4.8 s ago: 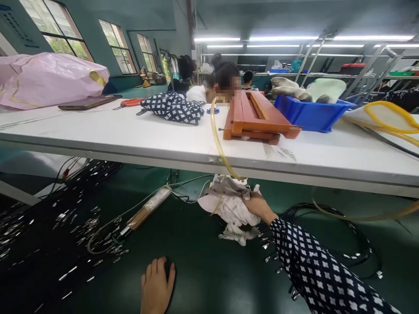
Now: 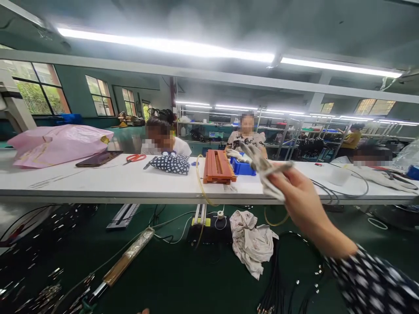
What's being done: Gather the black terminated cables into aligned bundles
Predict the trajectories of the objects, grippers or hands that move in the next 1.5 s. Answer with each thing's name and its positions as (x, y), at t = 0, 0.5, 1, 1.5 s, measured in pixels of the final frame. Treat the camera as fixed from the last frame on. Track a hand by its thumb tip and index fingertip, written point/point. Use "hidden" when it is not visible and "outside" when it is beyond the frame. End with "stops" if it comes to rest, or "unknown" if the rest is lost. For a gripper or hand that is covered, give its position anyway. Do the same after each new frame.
white work glove: (265, 170) (218, 160) stops
long bundle of black cables: (398, 303) (398, 303) (398, 303) outside
right hand: (271, 174)/(265, 166) (238, 300)/(227, 278) outside outside

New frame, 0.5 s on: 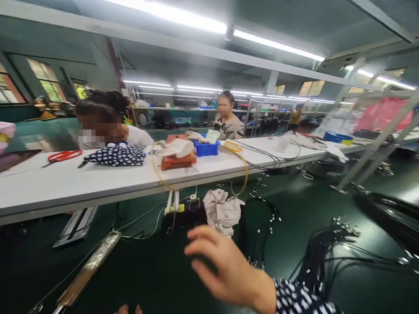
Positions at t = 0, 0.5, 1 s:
long bundle of black cables: (319, 260) (319, 260) (410, 281)
right hand: (199, 266)/(188, 253) outside outside/(319, 283)

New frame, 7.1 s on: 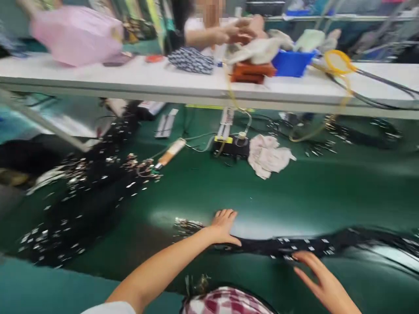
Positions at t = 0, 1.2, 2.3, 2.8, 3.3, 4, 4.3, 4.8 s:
long bundle of black cables: (282, 247) (319, 260) (336, 278) (336, 278) (315, 267) (322, 273) (321, 268) (316, 272)
small bunch of black cables: hidden hidden (267, 297) outside outside (267, 300) outside outside
left hand: (242, 247)/(240, 218) (246, 256)/(242, 255) (239, 243)/(246, 233) (234, 269)/(244, 273) (214, 282)/(225, 282) (244, 252)/(251, 242) (228, 271)/(237, 268) (229, 282)/(239, 279)
right hand: (304, 269)/(301, 255) (268, 249)/(264, 239) (302, 272)/(294, 276) (263, 269)/(259, 280) (263, 244)/(257, 241) (291, 296)/(277, 291) (255, 257)/(250, 253) (240, 251)/(241, 251)

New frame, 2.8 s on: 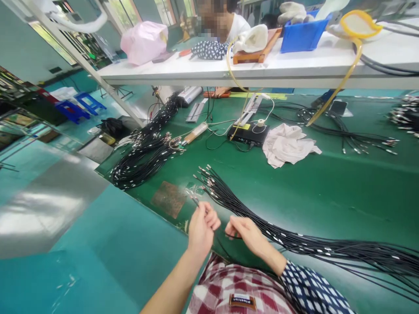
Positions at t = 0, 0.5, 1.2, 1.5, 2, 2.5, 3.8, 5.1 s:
long bundle of black cables: (291, 242) (286, 237) (287, 240) (290, 238) (283, 238) (284, 243) stops
small bunch of black cables: (216, 240) (207, 247) (227, 234) (215, 238) (212, 245) (216, 246) (216, 243) (217, 251)
left hand: (204, 202)/(211, 208) (193, 211)/(202, 215) (215, 196)/(226, 195) (204, 207)/(212, 210) (203, 214)/(212, 217) (209, 210)/(218, 215) (204, 211)/(211, 216) (217, 225)/(227, 237)
right hand: (233, 218)/(229, 227) (244, 209)/(241, 207) (251, 244)/(243, 241) (236, 217)/(234, 215) (227, 213)/(229, 213) (233, 246)/(235, 249) (241, 211)/(241, 210) (212, 219)/(208, 220)

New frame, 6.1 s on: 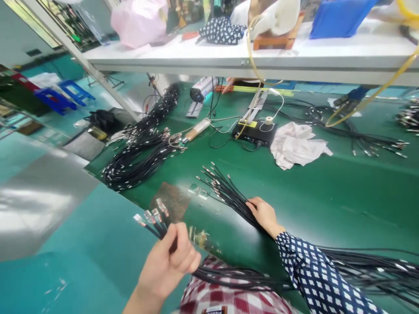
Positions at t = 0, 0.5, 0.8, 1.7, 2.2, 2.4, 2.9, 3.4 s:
long bundle of black cables: (301, 253) (267, 226) stops
small bunch of black cables: (193, 266) (205, 218) (202, 217) (206, 217) (204, 215) (203, 213) stops
left hand: (182, 223)/(186, 246) (201, 191)/(209, 192) (196, 195)/(202, 201) (199, 192)/(202, 200) (197, 192)/(207, 191) stops
right hand: (248, 203)/(246, 203) (226, 218)/(224, 223) (223, 195)/(224, 199) (228, 230)/(232, 234) (214, 209)/(214, 219) (210, 210)/(210, 214) (209, 207)/(209, 214) (208, 210)/(209, 217)

